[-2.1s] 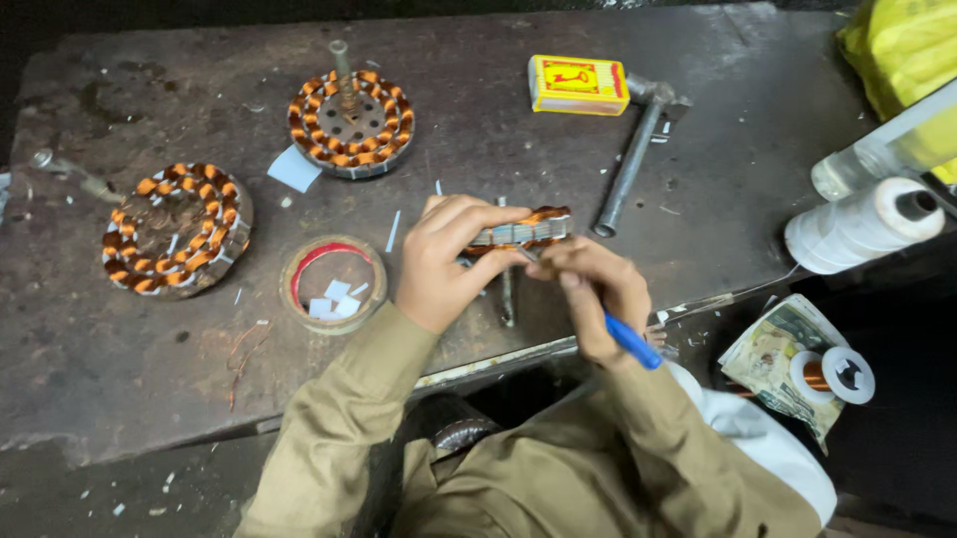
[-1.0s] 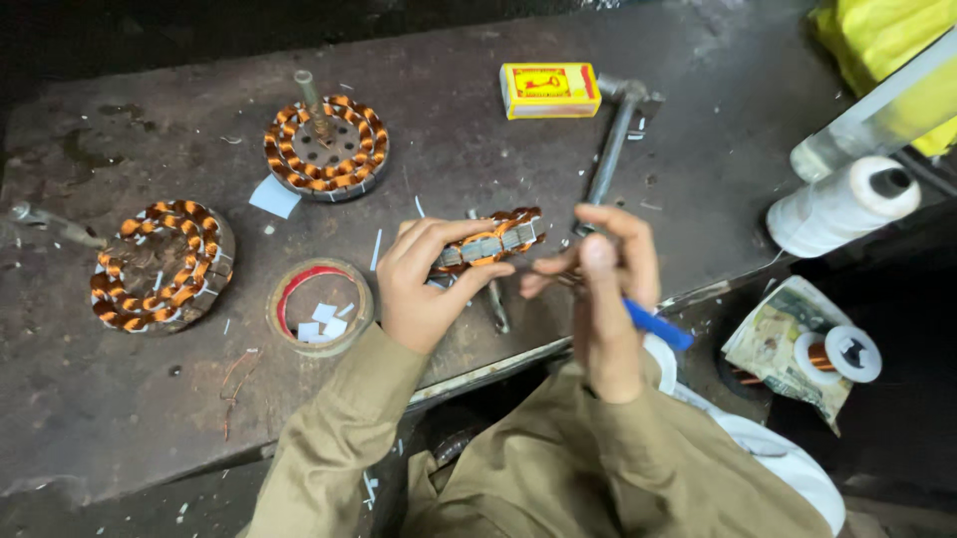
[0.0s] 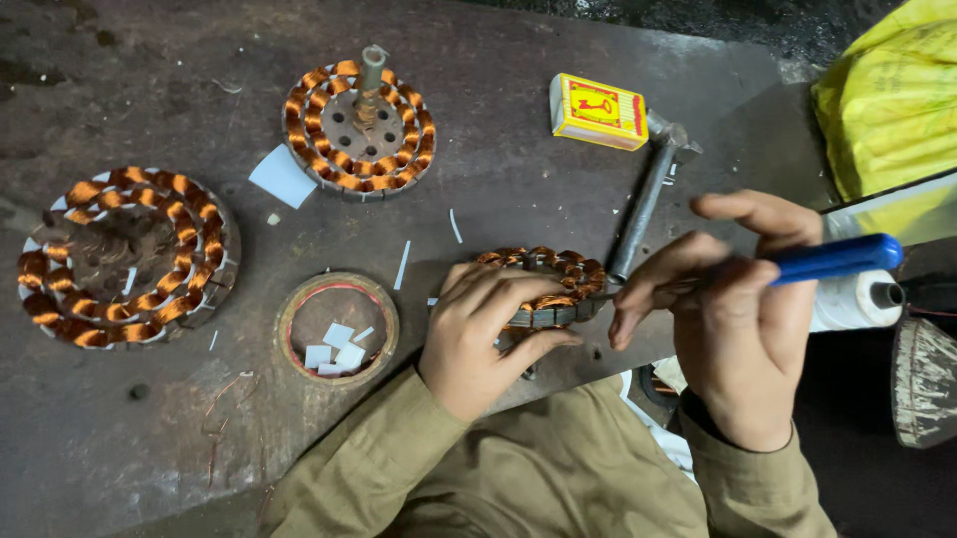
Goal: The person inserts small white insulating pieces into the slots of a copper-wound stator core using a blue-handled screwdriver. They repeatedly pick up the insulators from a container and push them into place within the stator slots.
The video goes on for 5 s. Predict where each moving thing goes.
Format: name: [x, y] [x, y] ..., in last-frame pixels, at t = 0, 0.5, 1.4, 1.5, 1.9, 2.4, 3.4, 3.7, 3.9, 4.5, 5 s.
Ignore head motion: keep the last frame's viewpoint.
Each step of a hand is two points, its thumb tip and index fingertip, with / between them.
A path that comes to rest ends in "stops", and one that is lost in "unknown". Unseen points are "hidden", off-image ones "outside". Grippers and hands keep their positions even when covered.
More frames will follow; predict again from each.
copper-wound stator core: [526, 291] [534, 296] [542, 291] [549, 293] [560, 286] [562, 284] [580, 312] [576, 333] [576, 333] [597, 351] [577, 342]
blue-handled screwdriver: [733, 275] [691, 307] [657, 239] [664, 241] [754, 278] [700, 297] [602, 328] [595, 302] stops
left hand: [570, 339]/[554, 284] [575, 345]/[555, 283] [580, 337]/[564, 287] [581, 335]/[566, 288] [578, 338]/[576, 287] [579, 341]/[577, 284] [568, 339]/[558, 271] [382, 353]/[380, 330] [321, 345]/[325, 316] [433, 354]/[432, 336] [543, 379]/[557, 328]
right hand: [746, 271]/[713, 216] [685, 328]/[680, 265] [658, 208]/[652, 212] [653, 216]/[648, 217] [804, 276]/[752, 265] [715, 320]/[693, 280] [588, 342]/[604, 326] [623, 344]/[634, 340] [626, 363]/[634, 384] [578, 379]/[596, 346] [563, 385]/[574, 371]

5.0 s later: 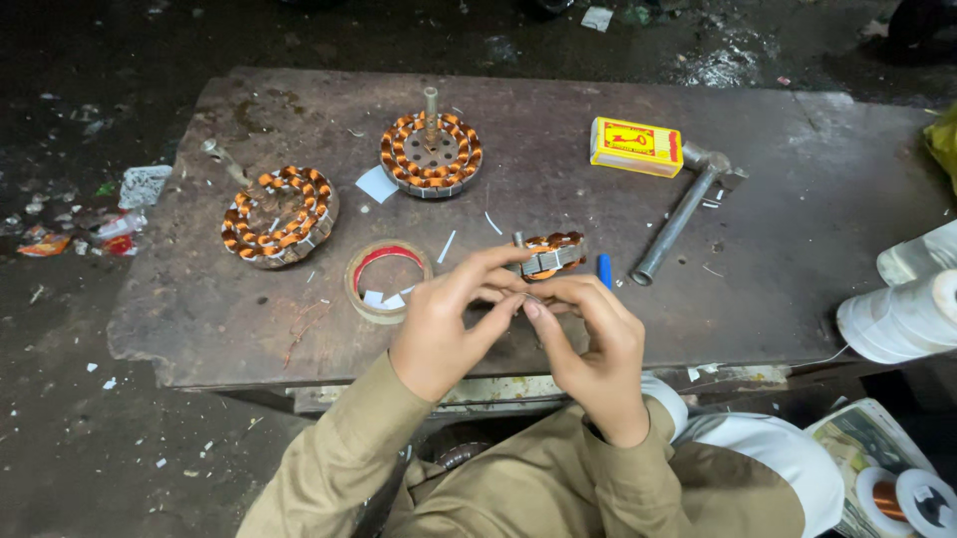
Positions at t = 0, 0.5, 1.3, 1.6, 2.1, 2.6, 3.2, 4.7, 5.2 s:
copper-wound stator core: [531, 260] [537, 251] [536, 248] [534, 248] [537, 249] [533, 246] [527, 243] [540, 240] [531, 237]
left hand: [514, 298]/[519, 251] [529, 279]/[525, 239] [529, 280]/[538, 240] [534, 280]/[539, 241] [534, 282]/[542, 243] [544, 280]/[546, 240] [545, 274]/[550, 235] stops
right hand: [531, 306]/[536, 290] [586, 288]/[579, 273] [591, 299]/[583, 281] [580, 303]/[577, 284] [571, 309]/[566, 287] [564, 294]/[559, 278] [571, 307]/[559, 273] [563, 284]/[563, 291] [575, 298]/[567, 285]

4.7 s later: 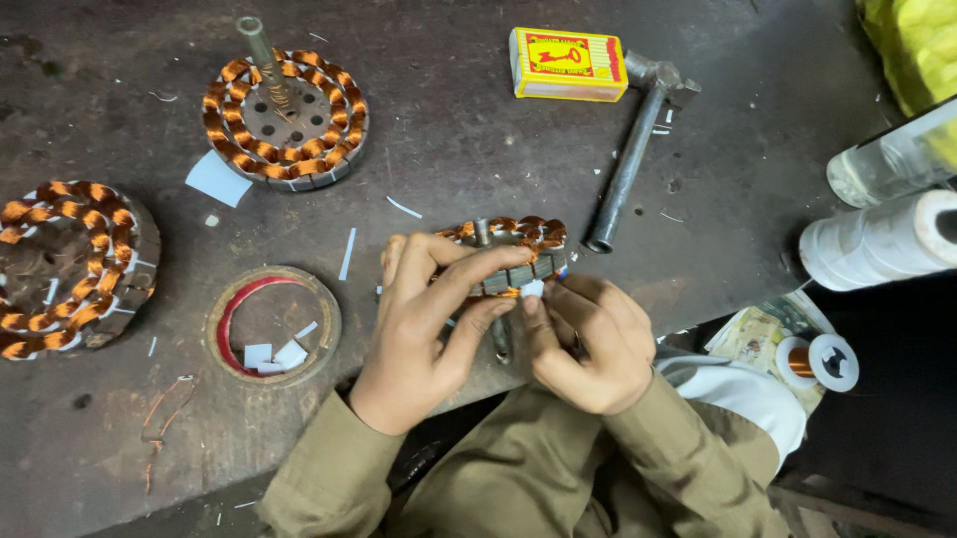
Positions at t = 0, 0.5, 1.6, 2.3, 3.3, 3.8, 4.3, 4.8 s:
copper-wound stator core: [495, 260] [486, 262] [497, 263] [498, 275] [494, 258] [501, 254] [492, 265] [471, 264]
blue-handled screwdriver: [561, 273] [561, 273] [561, 273] [561, 273] [561, 273] [561, 273] [603, 262] [675, 372]
small white insulating piece: [531, 290] [533, 291] [528, 285] [521, 303] [536, 295] [535, 295] [519, 301] [514, 312]
left hand: [507, 307]/[518, 255] [505, 302]/[515, 250] [502, 304]/[515, 254] [528, 319]/[502, 262] [550, 305]/[516, 259] [539, 323]/[511, 257] [542, 319]/[499, 251] [536, 333]/[489, 267]
right hand: [527, 297]/[532, 314] [545, 314]/[537, 306] [520, 284]/[533, 315] [514, 351]/[533, 229] [551, 325]/[535, 247] [582, 266]/[585, 223] [604, 272]/[619, 266] [795, 345]/[658, 358]

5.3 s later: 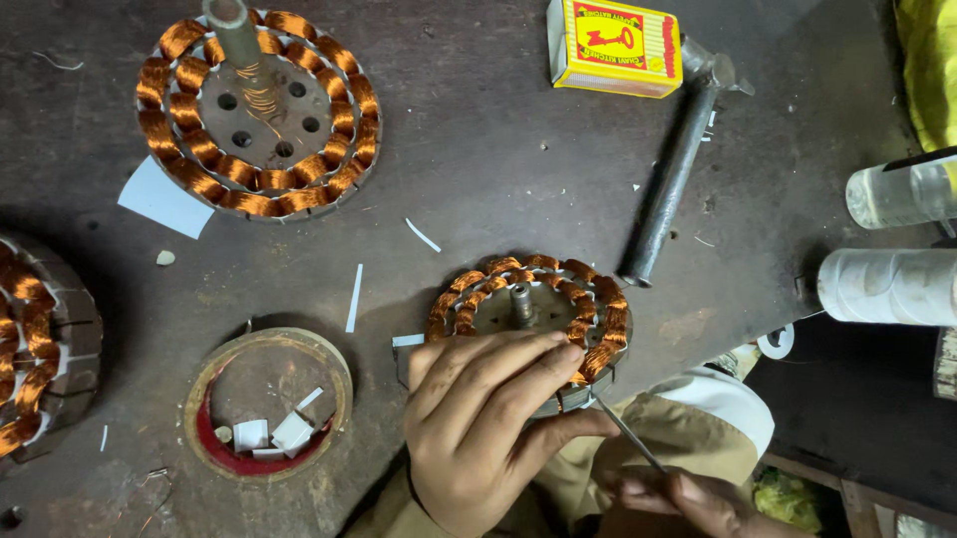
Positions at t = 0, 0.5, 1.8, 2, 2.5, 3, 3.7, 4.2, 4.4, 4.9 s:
copper-wound stator core: [529, 326] [533, 331] [547, 338] [564, 336] [575, 340] [582, 344] [577, 350] [574, 345] [579, 347] [563, 326]
blue-handled screwdriver: [650, 457] [625, 460] [687, 406] [808, 473] [784, 444] [701, 484] [749, 497] [732, 517] [879, 474] [797, 418]
small white insulating piece: [589, 395] hidden hidden [610, 395] [610, 386] [608, 391] [618, 383] [616, 380] [624, 384] [627, 377]
left hand: [614, 423]/[566, 346] [601, 409]/[568, 352] [622, 407]/[584, 349] [625, 411]/[592, 350] [625, 401]/[595, 345] [618, 397]/[600, 347] [603, 396]/[607, 336] [599, 388]/[605, 332] [617, 392]/[589, 336] [608, 385]/[600, 331]
right hand: [690, 485]/[642, 480] [664, 489]/[622, 471] [671, 407]/[630, 333] outside/[790, 397] [923, 494]/[817, 412] [758, 510]/[726, 476] [762, 511]/[769, 479] outside/[739, 502] outside/[949, 445] [741, 373]/[778, 355]

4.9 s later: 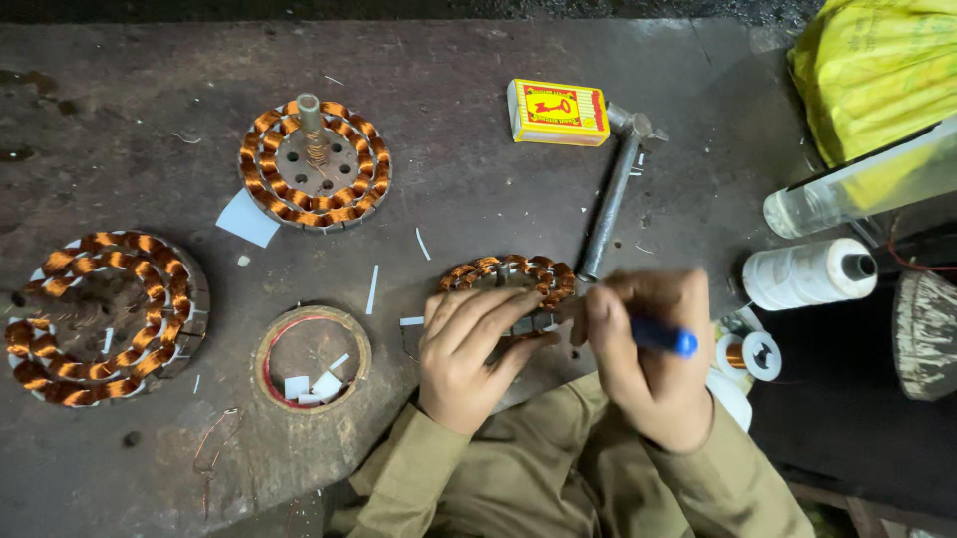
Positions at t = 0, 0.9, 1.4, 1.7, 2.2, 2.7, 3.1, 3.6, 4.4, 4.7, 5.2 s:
copper-wound stator core: [505, 294] [507, 293] [508, 287] [510, 291] [517, 298] [515, 290] [521, 296] [548, 290] [568, 304] stops
blue-handled screwdriver: [636, 327] [679, 308] [654, 315] [650, 281] [595, 342] [584, 344] [590, 342] [696, 405] [603, 381] [558, 354] [553, 352]
small white insulating piece: [550, 326] [544, 334] [546, 333] [546, 333] hidden hidden hidden [578, 309] [595, 319] [592, 318] hidden
left hand: [542, 336]/[526, 293] [543, 343]/[530, 302] [542, 343]/[530, 301] [544, 341]/[529, 303] [552, 338]/[535, 296] [560, 325]/[534, 291] [565, 327]/[543, 289] [571, 326]/[558, 286] [587, 338]/[586, 285] stops
right hand: [602, 304]/[624, 292] [701, 288]/[729, 268] [643, 302]/[674, 283] [613, 268]/[639, 247] [566, 353]/[569, 290] [542, 341]/[553, 286] [552, 337]/[558, 285] [668, 381]/[650, 373] [603, 399]/[607, 357] [560, 377]/[536, 387] [564, 364]/[539, 387]

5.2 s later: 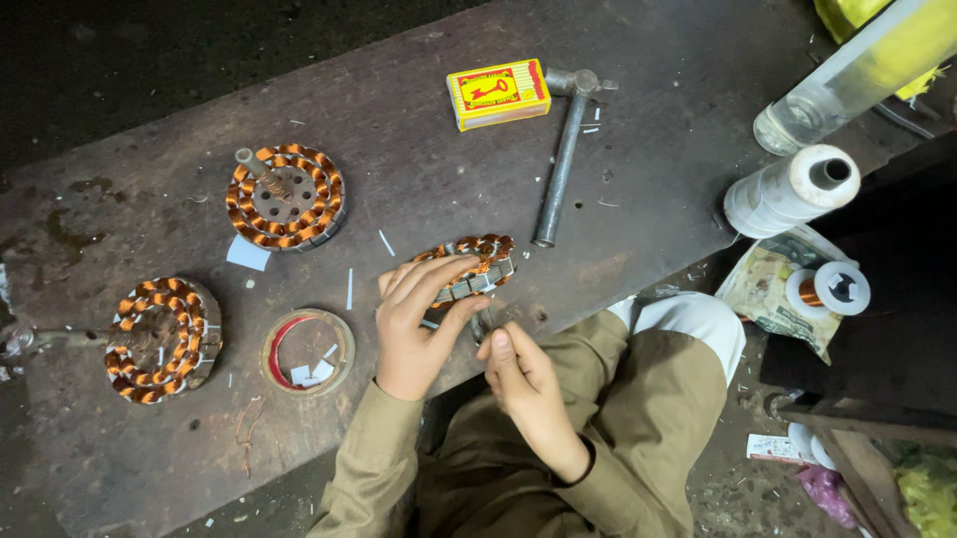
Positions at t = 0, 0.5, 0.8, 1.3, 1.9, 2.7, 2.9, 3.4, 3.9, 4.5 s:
blue-handled screwdriver: [492, 323] [492, 315] [492, 317] [490, 309] [497, 311] [492, 305] [493, 299] [496, 293] [527, 283] [551, 273]
right hand: [500, 333]/[485, 357] [498, 327]/[484, 353] [494, 330]/[482, 352] [495, 327]/[482, 351] [499, 325]/[497, 352] [494, 321]/[487, 351] [502, 309]/[496, 340] [503, 297]/[512, 311] [482, 300]/[491, 235] [503, 295]/[517, 233]

